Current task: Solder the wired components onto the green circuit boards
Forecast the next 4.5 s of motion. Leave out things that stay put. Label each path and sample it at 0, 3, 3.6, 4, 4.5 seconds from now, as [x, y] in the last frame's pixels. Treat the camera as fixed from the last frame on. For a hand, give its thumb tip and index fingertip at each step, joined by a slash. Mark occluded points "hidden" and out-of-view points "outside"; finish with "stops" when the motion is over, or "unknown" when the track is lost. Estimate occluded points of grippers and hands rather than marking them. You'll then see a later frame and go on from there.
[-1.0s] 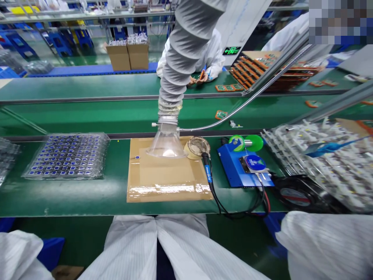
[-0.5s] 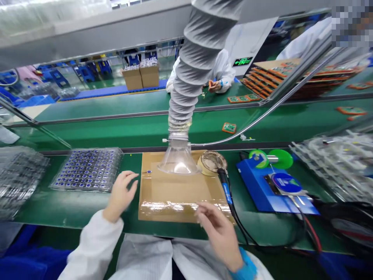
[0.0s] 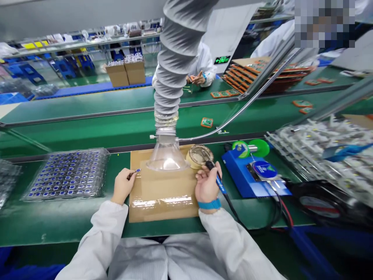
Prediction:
blue soldering iron: [217, 177] [217, 204] [192, 192] [177, 188] [183, 188]
green circuit board with orange rim: [207, 122] hidden [170, 189] [164, 183] [169, 178]
left hand: [135, 173]/[136, 174] [149, 145]/[145, 148] [147, 185]/[156, 179] [156, 183]/[157, 186] [167, 186]/[163, 193]
right hand: [214, 165]/[214, 161] [208, 192]/[206, 183] [181, 187]/[183, 174] [167, 184]/[167, 171] [167, 185]/[168, 175]

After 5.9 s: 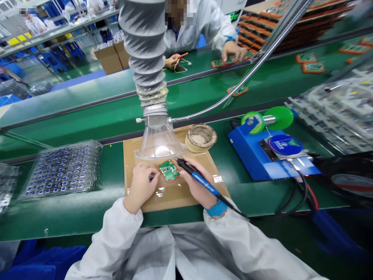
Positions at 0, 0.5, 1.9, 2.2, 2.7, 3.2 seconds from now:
blue soldering iron: [197, 177] [204, 186] [199, 187] stops
right hand: [180, 170]/[180, 159] [190, 182]/[191, 181] [184, 181]/[185, 181] stops

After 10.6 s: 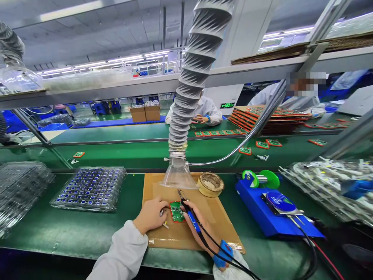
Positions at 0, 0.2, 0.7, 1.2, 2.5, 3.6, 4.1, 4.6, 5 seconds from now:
blue soldering iron: [192, 217] [186, 223] [195, 218] [200, 217] [218, 226] [201, 220] [199, 219] [216, 223] [211, 228]
green circuit board with orange rim: [177, 212] [176, 210] [179, 208] [180, 206] [182, 210] [181, 205] [181, 205] [183, 211] [182, 210]
left hand: [167, 214]/[170, 209] [162, 209]/[166, 205] [174, 209]/[171, 219] [179, 213]/[179, 219] [172, 211]/[172, 215] [179, 216]/[179, 222] [179, 215]/[179, 221] [172, 210]/[173, 215] [172, 210]/[173, 215]
right hand: [185, 214]/[183, 204] [180, 220]/[177, 209] [183, 211]/[183, 202] [182, 209]/[184, 201] [206, 217]/[204, 220] [184, 213]/[187, 204] [183, 212]/[186, 205] [203, 216]/[201, 213] [197, 220]/[196, 219]

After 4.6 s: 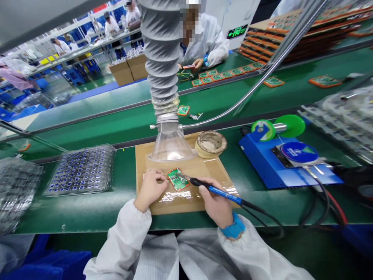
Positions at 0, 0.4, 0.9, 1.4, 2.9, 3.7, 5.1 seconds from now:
blue soldering iron: [213, 189] [208, 194] [207, 195] [207, 195] [227, 189] [229, 190] [187, 197]
green circuit board with orange rim: [178, 180] [177, 179] [177, 179] [178, 178] [130, 136] [137, 136] [171, 178]
left hand: [167, 180]/[167, 185] [167, 181]/[168, 186] [167, 181]/[167, 186] [167, 181]/[168, 186] [123, 135]/[121, 134] [132, 136]/[132, 138] [79, 187]/[82, 187]
right hand: [199, 184]/[196, 181] [192, 188]/[191, 187] [192, 189]/[191, 188] [192, 189]/[192, 189] [214, 183]/[213, 182] [214, 183]/[213, 183] [177, 193]/[176, 179]

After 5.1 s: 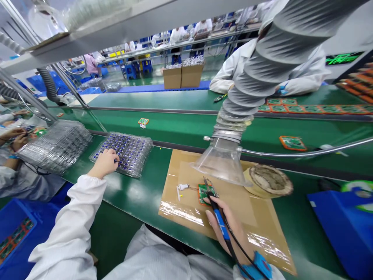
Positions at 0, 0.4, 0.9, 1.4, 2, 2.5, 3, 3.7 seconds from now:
blue soldering iron: [220, 220] [219, 218] [239, 225] [239, 220] [239, 217] [240, 217] [249, 229] [247, 230]
small blue wired component: [115, 160] [132, 169] [158, 183] [196, 203] [196, 202] [191, 189] stops
left hand: [117, 161]/[119, 162] [127, 162]/[128, 165] [216, 208]/[206, 206] [213, 209]/[210, 210] [210, 205]/[211, 208] [200, 193]/[199, 197] [196, 189]/[194, 193] [196, 191]/[194, 196]
right hand: [209, 211]/[211, 196] [207, 210]/[209, 197] [221, 213]/[226, 204] [216, 206]/[222, 198] [217, 204]/[223, 197] [222, 204]/[227, 198] [232, 214]/[230, 212] [228, 215]/[227, 212]

